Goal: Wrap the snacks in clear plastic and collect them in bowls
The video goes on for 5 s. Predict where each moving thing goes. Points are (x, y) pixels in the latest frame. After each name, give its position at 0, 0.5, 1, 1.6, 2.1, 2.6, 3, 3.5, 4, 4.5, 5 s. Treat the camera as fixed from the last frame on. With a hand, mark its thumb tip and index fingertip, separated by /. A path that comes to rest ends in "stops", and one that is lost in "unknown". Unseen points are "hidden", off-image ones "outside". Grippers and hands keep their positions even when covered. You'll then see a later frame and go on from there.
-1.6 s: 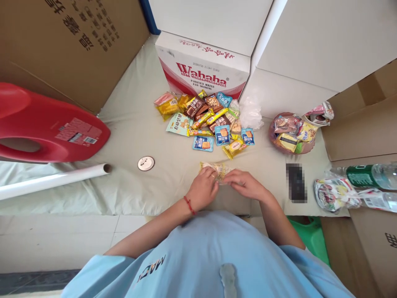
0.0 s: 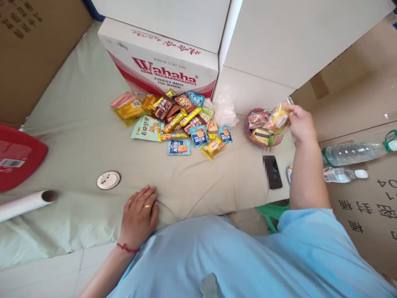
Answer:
yellow snack wrapped in clear plastic: (238, 136) (266, 118) (270, 116) (261, 115) (260, 116) (256, 120) (263, 118) stops
clear plastic wrap piece: hidden hidden hidden hidden hidden hidden (240, 120) (240, 135) (197, 178) (198, 177) (188, 179)
left hand: (155, 204)/(160, 194) (154, 205)/(161, 194) (154, 205)/(161, 194) (155, 205)/(161, 194) (154, 205)/(160, 195) (149, 207)/(154, 198) (148, 209)/(154, 204) (167, 192)/(173, 192) (200, 181)/(194, 183) (186, 177)/(181, 178) (185, 182)/(181, 182)

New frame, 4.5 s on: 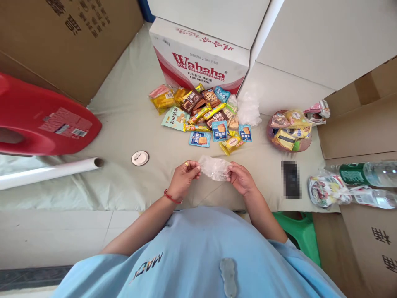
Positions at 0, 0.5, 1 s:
clear plastic wrap piece: (215, 169) (205, 168) (216, 177)
left hand: (204, 166)/(199, 167) (202, 170)/(198, 170) (195, 169)/(191, 171)
right hand: (228, 166)/(230, 171) (210, 173)/(211, 166) (228, 160)/(229, 165)

